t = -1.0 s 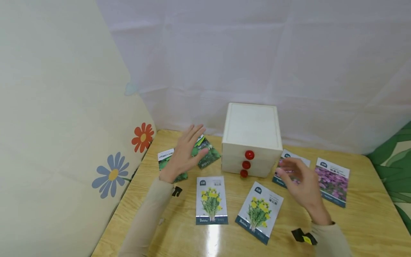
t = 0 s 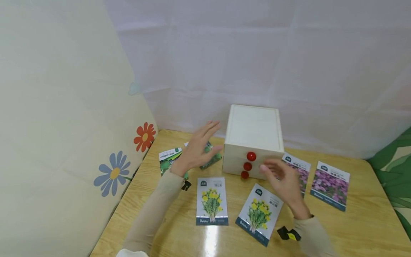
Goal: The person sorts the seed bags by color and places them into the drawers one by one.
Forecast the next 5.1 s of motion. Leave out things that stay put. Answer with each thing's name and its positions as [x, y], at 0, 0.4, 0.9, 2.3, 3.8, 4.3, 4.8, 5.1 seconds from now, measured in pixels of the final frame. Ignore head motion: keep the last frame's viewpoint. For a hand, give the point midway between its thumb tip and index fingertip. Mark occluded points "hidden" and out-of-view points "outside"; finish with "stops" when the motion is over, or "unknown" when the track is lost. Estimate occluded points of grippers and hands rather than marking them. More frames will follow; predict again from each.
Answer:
left hand: [223, 135] [229, 135] [233, 138] [232, 134] stops
right hand: [266, 167] [261, 166] [255, 164] [251, 159] [251, 166] [250, 169] [251, 173] [250, 176]

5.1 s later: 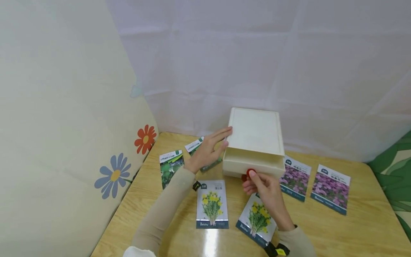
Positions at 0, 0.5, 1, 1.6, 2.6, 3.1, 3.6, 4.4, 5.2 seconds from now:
white top drawer with red knob: [253, 164] [253, 165] [254, 167] [254, 168] [254, 170] [254, 171] [254, 174] stops
right hand: [251, 178] [251, 181] [251, 185] [251, 188] [251, 193] [252, 196] [251, 200] stops

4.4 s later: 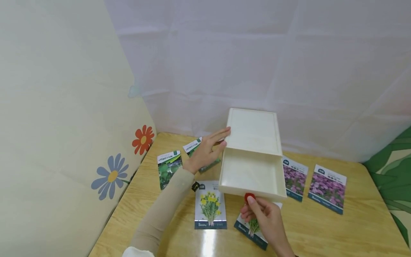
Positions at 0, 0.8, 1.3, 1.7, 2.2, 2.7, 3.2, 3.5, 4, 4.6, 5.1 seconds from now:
left hand: [231, 138] [231, 138] [228, 140] [221, 149] [215, 165] [211, 181] [210, 188] [209, 190] [208, 190] [207, 187] [202, 185]
right hand: [249, 202] [249, 203] [241, 209] [238, 210] [232, 212] [228, 215] [224, 220] [222, 222] [222, 220] [223, 217] [231, 215]

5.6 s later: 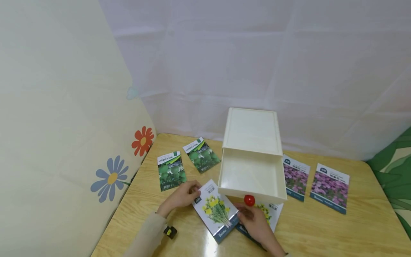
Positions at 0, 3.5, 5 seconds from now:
yellow dandelion seed packet: [216, 211] [243, 230] [251, 205]
left hand: [203, 193] [212, 222] [220, 210]

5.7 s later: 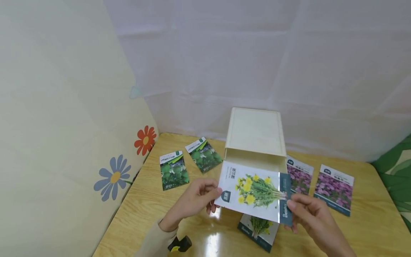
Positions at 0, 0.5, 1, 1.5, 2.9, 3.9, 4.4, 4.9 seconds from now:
yellow dandelion seed packet: [254, 191] [254, 182] [256, 176] [256, 173] [255, 161] [255, 158] stops
left hand: [224, 198] [227, 188] [230, 182] [230, 180] [229, 169] [230, 162] stops
right hand: [291, 207] [291, 210] [291, 201] [291, 194] [287, 179] [287, 170] [287, 168] [286, 166]

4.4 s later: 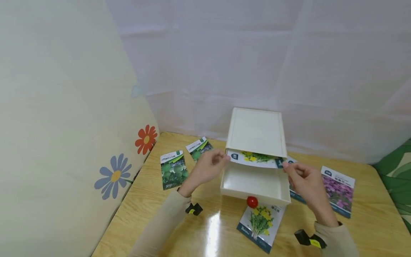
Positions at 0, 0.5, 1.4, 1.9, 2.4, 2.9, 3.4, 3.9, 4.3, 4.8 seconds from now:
left hand: [232, 160] [232, 160] [230, 162] [227, 164] [220, 171] [218, 178] [219, 187] [221, 196] [226, 205] [238, 221]
right hand: [287, 168] [287, 166] [289, 168] [292, 170] [294, 174] [291, 185] [287, 194] [276, 198] [276, 201] [277, 203]

